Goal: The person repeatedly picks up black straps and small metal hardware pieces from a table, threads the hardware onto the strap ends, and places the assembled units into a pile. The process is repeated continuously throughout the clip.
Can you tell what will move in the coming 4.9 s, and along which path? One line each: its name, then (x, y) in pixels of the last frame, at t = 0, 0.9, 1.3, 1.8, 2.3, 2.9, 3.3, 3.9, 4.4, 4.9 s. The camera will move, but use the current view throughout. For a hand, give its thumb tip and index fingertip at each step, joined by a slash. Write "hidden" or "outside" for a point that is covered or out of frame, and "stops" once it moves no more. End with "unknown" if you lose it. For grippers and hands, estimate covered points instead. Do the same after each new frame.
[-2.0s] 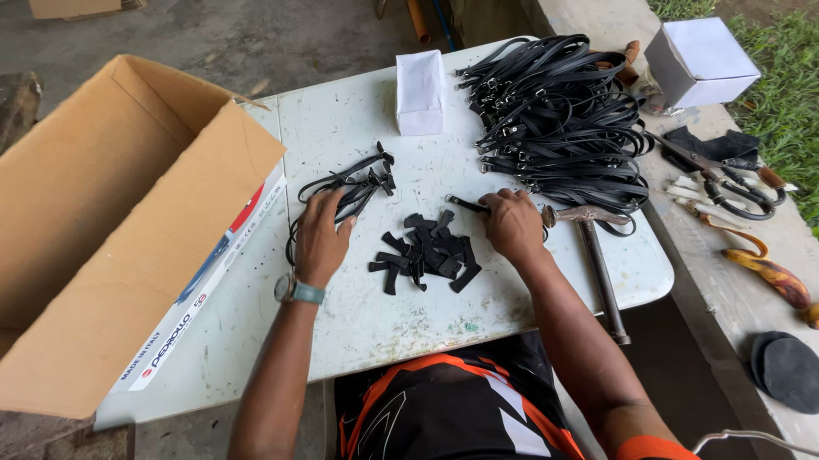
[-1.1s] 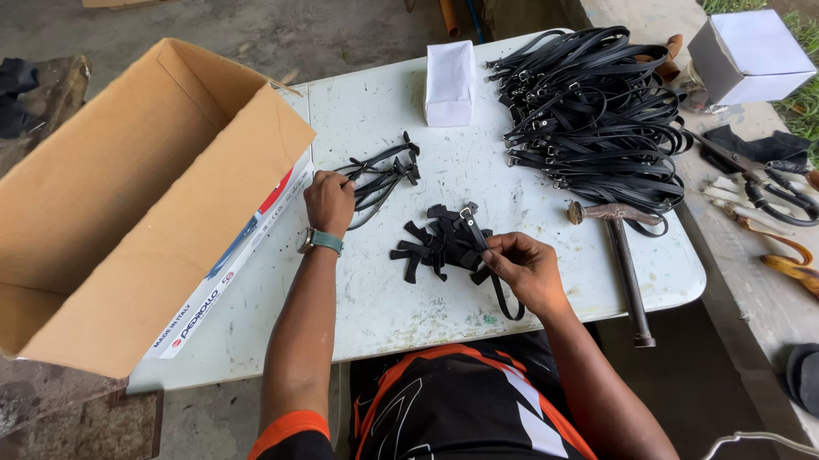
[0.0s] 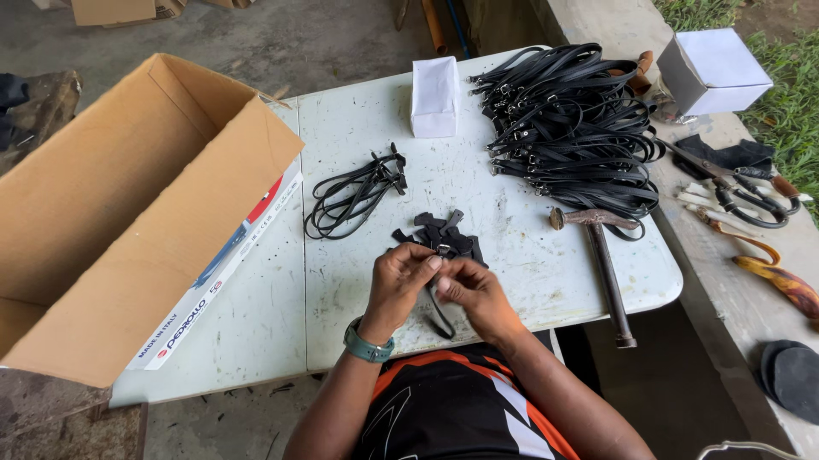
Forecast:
black strap with metal buckle: (435, 300) (397, 319) (405, 310) (440, 294) (440, 292) (441, 303) (441, 311) (448, 308) (451, 315) (461, 323)
small black tab: hidden (460, 216) (472, 220) (460, 245) (456, 254) (462, 263) (466, 285) (466, 275) (467, 284) (467, 290)
left hand: (436, 260)/(439, 257) (400, 274)/(404, 271) (405, 269)/(409, 263) (445, 253)/(446, 247) (439, 261)/(440, 251) (446, 279)/(442, 268) (447, 296)/(441, 281) (451, 280)/(448, 266) (455, 290)/(458, 276) (456, 299)/(455, 283)
right hand: (445, 278)/(441, 273) (460, 218)/(450, 205) (484, 225)/(487, 225) (461, 260)/(462, 255) (462, 268)/(463, 258) (461, 280)/(470, 279) (459, 292)/(476, 284) (465, 283)/(486, 281) (464, 293)/(483, 295) (464, 298)/(475, 297)

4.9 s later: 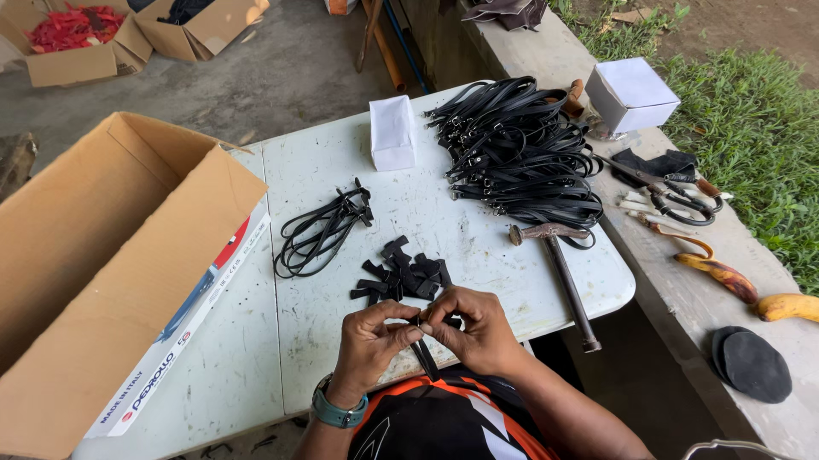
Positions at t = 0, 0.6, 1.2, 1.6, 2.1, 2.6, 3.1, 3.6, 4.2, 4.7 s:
black strap with metal buckle: (425, 354) (422, 362) (426, 362) (437, 349) (433, 337) (414, 348) (400, 312) (389, 286) (325, 231) (325, 231)
small black tab: (429, 321) (427, 318) (435, 320) (438, 312) (429, 316) (415, 286) (420, 287) (400, 285) hidden hidden
left hand: (419, 331)/(418, 315) (420, 327)/(420, 312) (429, 331)/(427, 314) (426, 323)/(423, 306) (420, 328)/(418, 309) (423, 317)/(401, 275) (411, 316)/(401, 292) (388, 287)/(383, 274) (272, 233)/(253, 224) (257, 239)/(246, 239)
right hand: (426, 328)/(435, 327) (433, 331)/(439, 329) (436, 328)/(442, 326) (446, 325)/(454, 310) (436, 328)/(445, 311) (432, 283)/(432, 275) (439, 278)/(432, 275) (424, 300)/(420, 293) (434, 306)/(432, 298) (433, 308)/(432, 300)

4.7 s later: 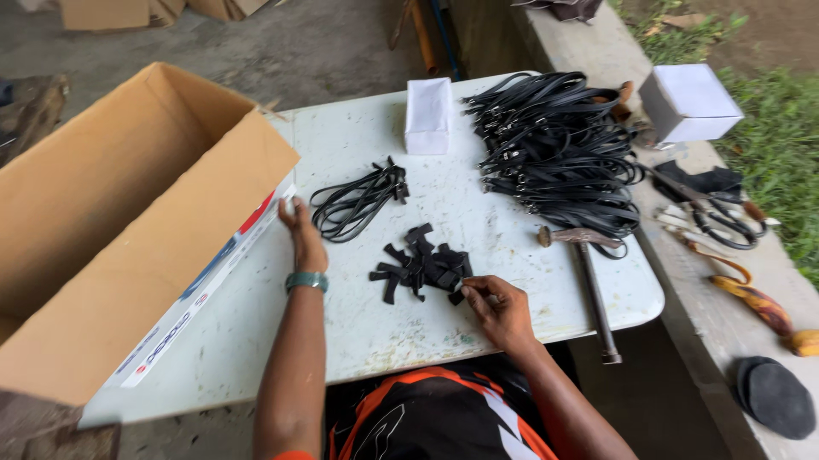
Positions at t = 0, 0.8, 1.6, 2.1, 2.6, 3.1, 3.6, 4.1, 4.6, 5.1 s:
black strap with metal buckle: hidden hidden (490, 181) (425, 302) (434, 286) (401, 308) (391, 295) (399, 324) (392, 335) (394, 340)
small black tab: hidden hidden hidden hidden hidden (427, 227) (444, 224) (434, 286) (433, 294) (436, 295)
left hand: (294, 201)/(280, 199) (305, 256)/(307, 244) (421, 259)/(415, 232) (433, 255)/(453, 259) (444, 293)/(441, 288) (407, 298)/(416, 301) (402, 290)/(402, 295) (421, 281)/(423, 281) (416, 281)/(417, 288) (422, 287)/(421, 292)
right hand: (465, 292)/(465, 285) (539, 149)/(538, 148) (518, 204)/(513, 203) (465, 277)/(461, 278) (441, 267)/(441, 280) (435, 233)/(432, 225) (453, 224)/(450, 230) (447, 279)/(445, 285) (452, 266)/(441, 286) (437, 283)/(435, 289)

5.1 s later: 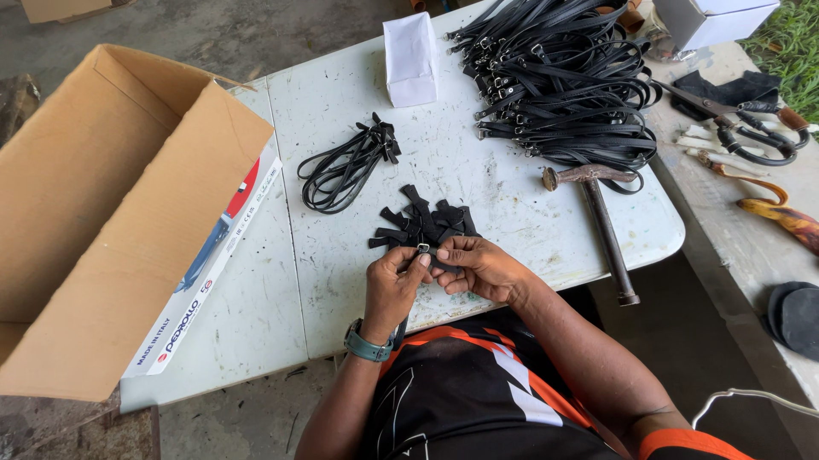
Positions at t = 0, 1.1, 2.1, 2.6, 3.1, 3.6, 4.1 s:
left hand: (427, 255)/(427, 261) (429, 261)/(423, 255) (429, 275)/(427, 263) stops
right hand: (443, 249)/(441, 255) (446, 251)/(457, 252) (436, 268)/(448, 268) (439, 267)/(447, 261) (439, 269)/(445, 262) (439, 270)/(446, 266) (447, 266)/(448, 257)

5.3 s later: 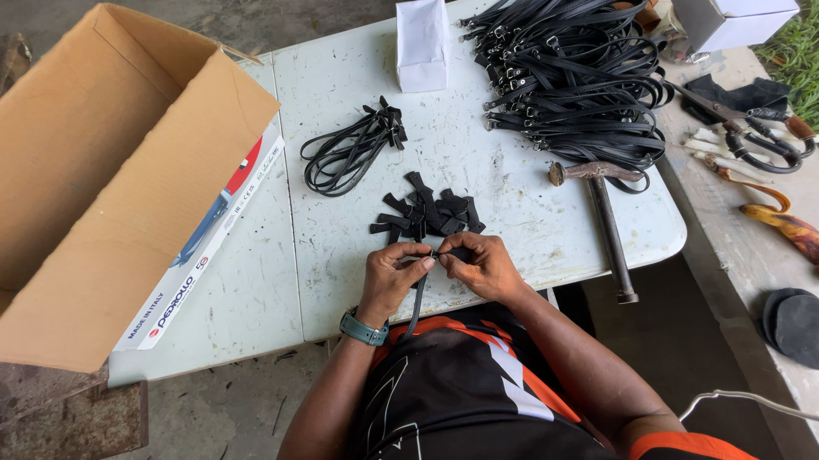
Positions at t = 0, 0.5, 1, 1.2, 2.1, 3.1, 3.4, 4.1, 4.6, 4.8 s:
black strap with metal buckle: (418, 300) (420, 299) (423, 300) (421, 297) (419, 298) (359, 141) (348, 157) stops
small black tab: (449, 254) (449, 250) (445, 253) (441, 248) (433, 247) hidden hidden hidden hidden hidden
black strap with metal buckle: hidden hidden hidden hidden hidden hidden (567, 79) (526, 100) (381, 297) (392, 310)
left hand: (430, 261)/(429, 251) (431, 262)/(429, 247) (432, 265)/(429, 252) (430, 261)/(424, 247) (434, 262)/(429, 253) (363, 140)/(353, 128) (357, 187)/(347, 173) (419, 194)/(415, 174) (386, 241)/(400, 236) (409, 263)/(418, 251)
right hand: (443, 259)/(443, 258) (445, 258)/(445, 244) (441, 263)/(438, 251) (448, 258)/(445, 240) (443, 258)/(442, 241) (552, 103)/(553, 93) (571, 77)/(571, 75) (514, 117)/(526, 110) (471, 211)/(479, 200) (463, 220)/(471, 211)

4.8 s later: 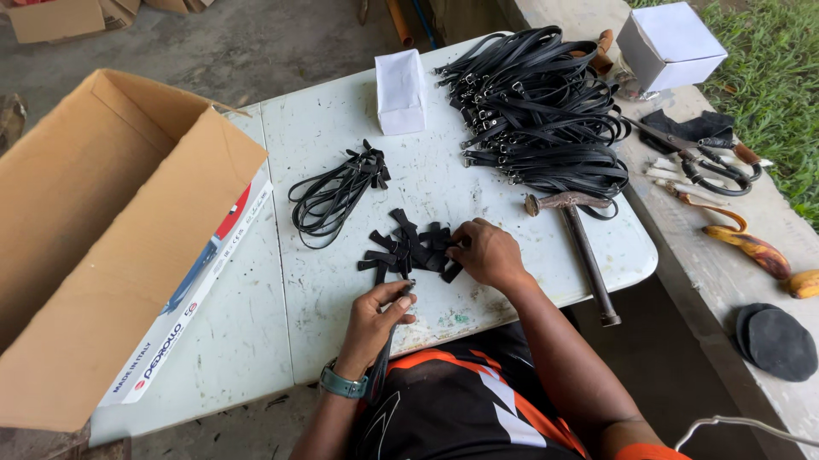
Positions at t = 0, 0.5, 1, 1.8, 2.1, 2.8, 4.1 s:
black strap with metal buckle: (385, 342) (396, 328) (394, 332) (398, 326) (399, 331) stops
small black tab: (458, 243) (433, 270) (431, 284) (434, 273) (432, 274) (425, 275) (427, 282)
left hand: (401, 294)/(409, 282) (405, 276)/(412, 271) (411, 279)/(407, 272) (413, 275)/(412, 265) (416, 279)/(412, 269) (415, 282)/(411, 277) (409, 284)/(413, 279)
right hand: (451, 250)/(458, 241) (439, 277)/(444, 270) (422, 299)/(425, 270) (433, 282)/(435, 272) (435, 289)/(437, 270) (427, 286)/(426, 269) (429, 289)/(434, 286)

